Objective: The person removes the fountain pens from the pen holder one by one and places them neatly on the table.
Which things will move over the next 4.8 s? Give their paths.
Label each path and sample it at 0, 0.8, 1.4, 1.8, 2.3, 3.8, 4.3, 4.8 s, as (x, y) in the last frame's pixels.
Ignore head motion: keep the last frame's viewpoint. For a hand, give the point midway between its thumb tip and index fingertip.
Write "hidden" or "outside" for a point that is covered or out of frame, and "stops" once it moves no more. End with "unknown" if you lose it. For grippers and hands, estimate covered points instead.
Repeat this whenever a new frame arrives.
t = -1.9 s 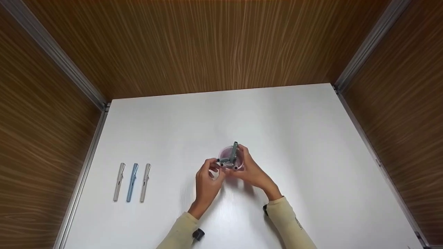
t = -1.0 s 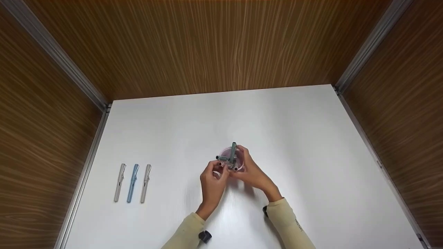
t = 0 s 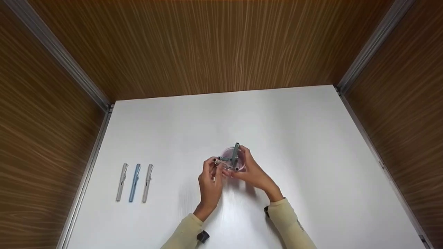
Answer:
silver-beige fountain pen: (224, 165) (217, 163) (205, 162) (194, 166) (182, 167) (159, 178) stops
left hand: (223, 160) (217, 159) (201, 156) (195, 158) (186, 162) (164, 172) stops

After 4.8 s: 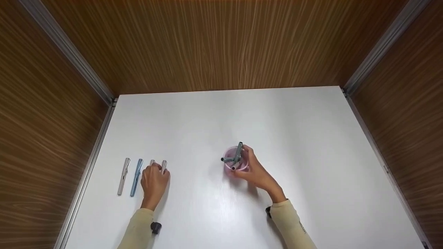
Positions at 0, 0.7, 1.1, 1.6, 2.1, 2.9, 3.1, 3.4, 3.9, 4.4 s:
green fountain pen: (230, 160) (230, 160) (230, 160) (230, 160) (230, 160) (230, 160) (229, 160) (229, 159) (224, 158) (216, 156)
left hand: (168, 168) (166, 163) (172, 159) (195, 158) (216, 159) (229, 159) (229, 159) (228, 158) (221, 155) (212, 152)

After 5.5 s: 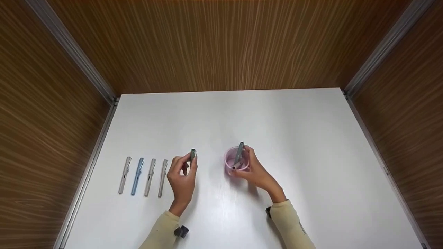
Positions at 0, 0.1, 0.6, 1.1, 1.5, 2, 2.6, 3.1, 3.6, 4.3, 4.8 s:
green fountain pen: (192, 160) (190, 161) (186, 166) (180, 173) (176, 174) (175, 175) (176, 174) (177, 174) (176, 178) stops
left hand: (198, 156) (197, 156) (193, 158) (186, 167) (182, 169) (181, 169) (181, 168) (181, 167) (180, 166) (196, 163) (208, 164)

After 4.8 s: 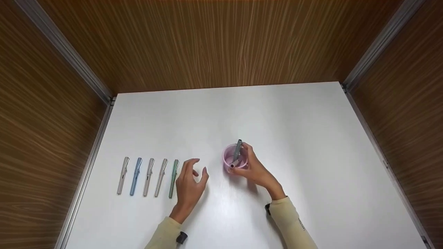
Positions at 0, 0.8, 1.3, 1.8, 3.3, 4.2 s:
pinkish-beige fountain pen: (236, 163) (236, 163) (235, 162) (234, 162) (228, 161) (217, 160)
left hand: (206, 163) (231, 166) (235, 165) (236, 162) (228, 158) (222, 157)

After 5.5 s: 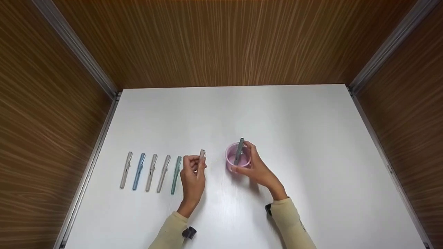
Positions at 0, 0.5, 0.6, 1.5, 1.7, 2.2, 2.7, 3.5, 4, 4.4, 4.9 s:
pinkish-beige fountain pen: (201, 163) (192, 168) (190, 169) (185, 172) (187, 171) (187, 170) (187, 171) (185, 172) stops
left hand: (206, 156) (201, 161) (199, 162) (191, 166) (192, 165) (191, 166) (192, 164) (199, 160) (219, 154) (230, 148) (240, 144)

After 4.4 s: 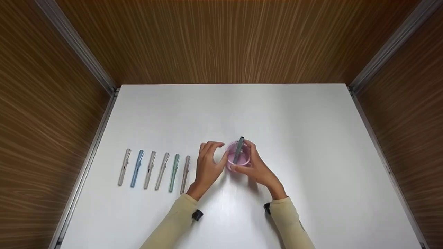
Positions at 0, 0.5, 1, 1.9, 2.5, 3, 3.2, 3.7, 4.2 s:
green fountain pen: (239, 149) (239, 149) (240, 147) (237, 148) (235, 142) (217, 140) (208, 138) (200, 158) (198, 168)
left hand: (230, 147) (239, 143) (246, 141) (243, 143) (238, 138) (221, 133) (214, 134) (206, 152) (204, 160)

